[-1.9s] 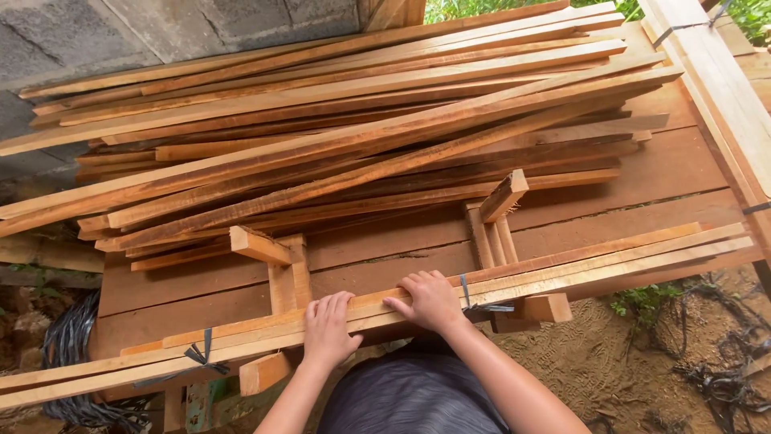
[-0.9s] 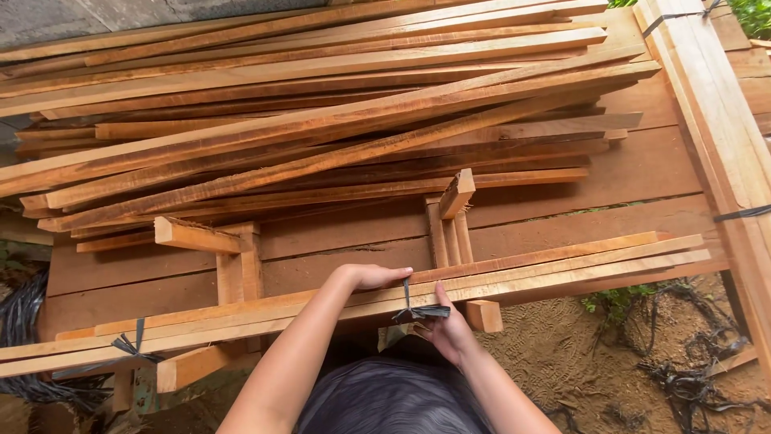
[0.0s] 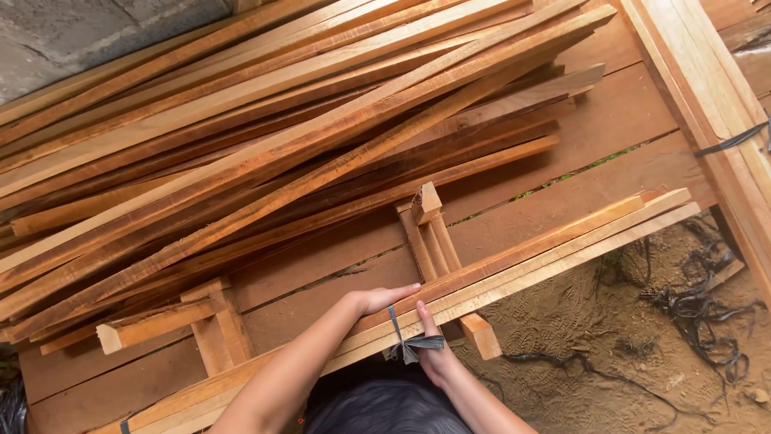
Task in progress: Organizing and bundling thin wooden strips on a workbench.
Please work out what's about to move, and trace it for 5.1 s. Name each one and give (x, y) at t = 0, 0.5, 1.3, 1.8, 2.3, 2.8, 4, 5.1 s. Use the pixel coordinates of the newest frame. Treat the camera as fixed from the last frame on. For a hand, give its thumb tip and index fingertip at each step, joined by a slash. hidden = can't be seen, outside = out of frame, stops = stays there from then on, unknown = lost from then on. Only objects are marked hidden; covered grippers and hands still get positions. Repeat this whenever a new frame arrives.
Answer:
tied bundle of wooden strips: (277, 371) (272, 383) (261, 400) (244, 407) (257, 382) (253, 379) (255, 374) (269, 387)
left hand: (416, 285)/(414, 298) (405, 293)/(397, 303) (306, 395)/(295, 360) outside outside/(152, 410) (143, 426)/(168, 393) outside/(135, 402) (272, 394)/(308, 381)
right hand: (424, 304)/(408, 302) (432, 320)/(409, 335) (330, 400)/(339, 354) (202, 405)/(217, 374) (126, 422)/(162, 390) (127, 418)/(156, 388) (126, 392)/(166, 398) (314, 336)/(343, 314)

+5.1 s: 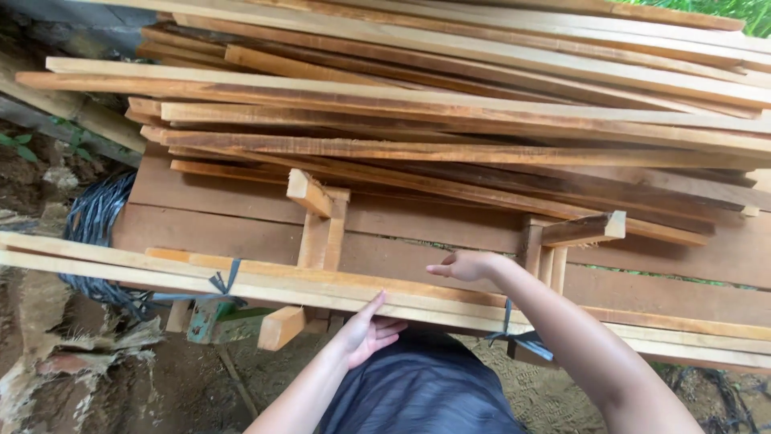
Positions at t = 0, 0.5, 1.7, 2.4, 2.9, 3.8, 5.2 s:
tied bundle of wooden strips: (365, 293) (365, 297) (372, 269) (379, 278) (387, 273) (371, 271) (369, 273)
left hand: (380, 297)/(396, 307) (381, 295)/(395, 306) (387, 292)/(392, 302) (498, 286)/(479, 253) (500, 280)/(484, 250) (364, 299)/(373, 312) (358, 298)/(366, 287)
right hand: (427, 270)/(444, 269) (401, 276)/(414, 293) (402, 262)/(425, 247) (524, 319)/(496, 324) (534, 293)/(514, 289) (407, 254)/(426, 240) (398, 298)/(426, 256)

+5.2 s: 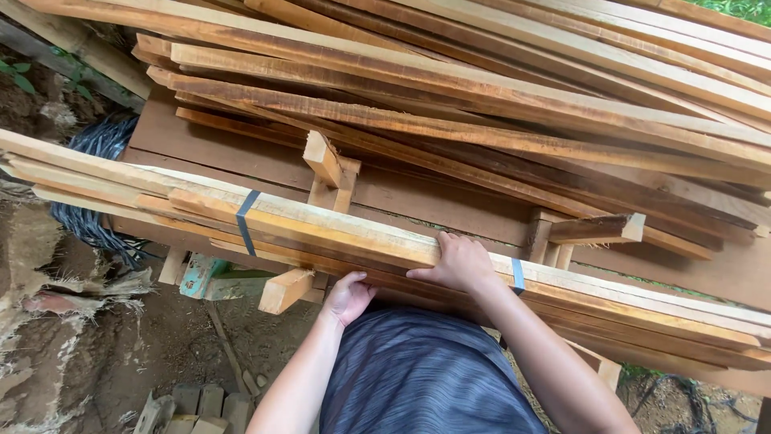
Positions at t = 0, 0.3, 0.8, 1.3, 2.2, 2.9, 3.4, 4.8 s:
tied bundle of wooden strips: (379, 251) (372, 266) (373, 271) (383, 281) (386, 272) (387, 276) (373, 278) (370, 271)
left hand: (364, 274)/(373, 265) (359, 278)/(367, 268) (428, 340)/(431, 328) (408, 304)/(418, 266) (573, 295)/(538, 296) (556, 297)/(533, 290) (381, 303)/(400, 260) (387, 272)/(386, 278)
right hand: (408, 279)/(441, 241) (403, 302)/(437, 272) (424, 310)/(438, 262) (461, 326)/(483, 288) (566, 309)/(536, 295) (545, 328)/(513, 322) (413, 280)/(437, 287) (406, 251)/(406, 277)

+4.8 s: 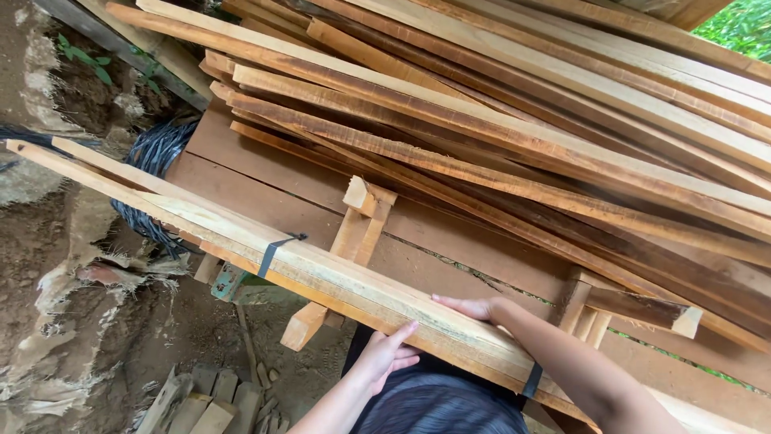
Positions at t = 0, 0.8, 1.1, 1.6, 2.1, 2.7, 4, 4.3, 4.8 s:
tied bundle of wooden strips: (395, 313) (407, 269) (406, 272) (406, 278) (410, 279) (407, 276) (413, 250) (426, 255) (422, 254)
left hand: (413, 322)/(411, 323) (418, 286)/(424, 283) (416, 288)/(422, 284) (477, 350)/(472, 305) (456, 337)/(490, 294) (460, 336)/(488, 290) (272, 211)/(270, 225) (283, 218)/(297, 221) (286, 220)/(303, 225)
right hand: (435, 297)/(432, 319) (450, 278)/(487, 274) (447, 281)/(474, 264) (511, 362)/(500, 365) (577, 345)/(547, 328) (549, 342)/(526, 338) (277, 204)/(311, 181) (284, 199)/(322, 188) (283, 197)/(302, 164)

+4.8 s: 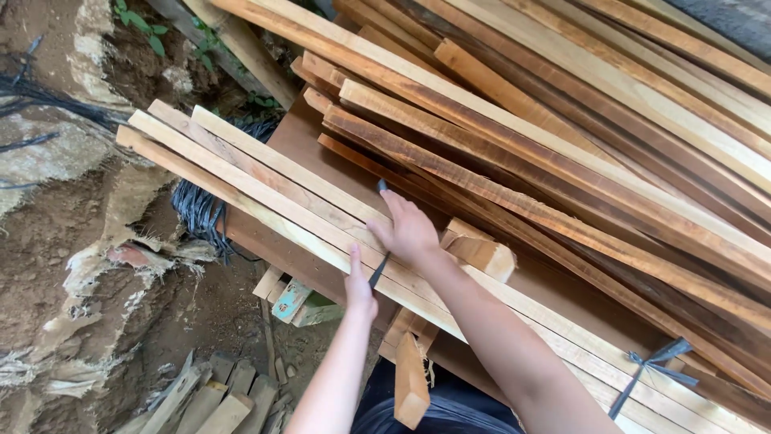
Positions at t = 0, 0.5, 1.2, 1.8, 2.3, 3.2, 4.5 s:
tied bundle of wooden strips: (496, 325) (481, 335) (467, 321) outside outside outside outside
left hand: (351, 250)/(361, 253) (350, 371)/(354, 365) (429, 319)/(426, 309) outside/(485, 400) outside outside outside
right hand: (366, 235)/(386, 199) (555, 358)/(565, 332) (536, 363)/(539, 322) outside outside outside outside

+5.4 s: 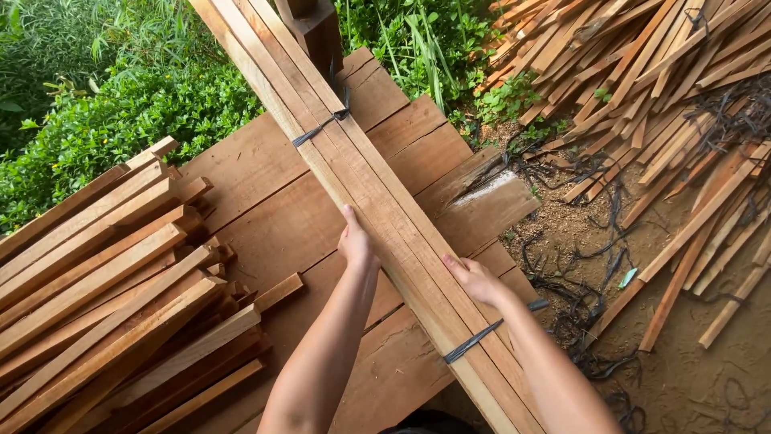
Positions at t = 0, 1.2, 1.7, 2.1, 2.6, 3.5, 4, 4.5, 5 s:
tied bundle of wooden strips: (392, 223) (387, 226) (389, 233) (387, 238) (381, 268) (393, 271) (409, 308) stops
left hand: (345, 209)/(363, 215) (392, 278)/(395, 273) (395, 274)/(398, 272) (406, 289)/(401, 285) (448, 355)/(434, 341) (453, 363)/(433, 349) (416, 372)/(378, 340) outside/(262, 433) outside
right hand: (443, 258)/(454, 260) (449, 261)/(451, 262) (447, 262)/(453, 260) (448, 269)/(462, 270) (472, 338)/(486, 298) (493, 339)/(507, 325) (474, 367)/(504, 335) outside/(400, 394) outside

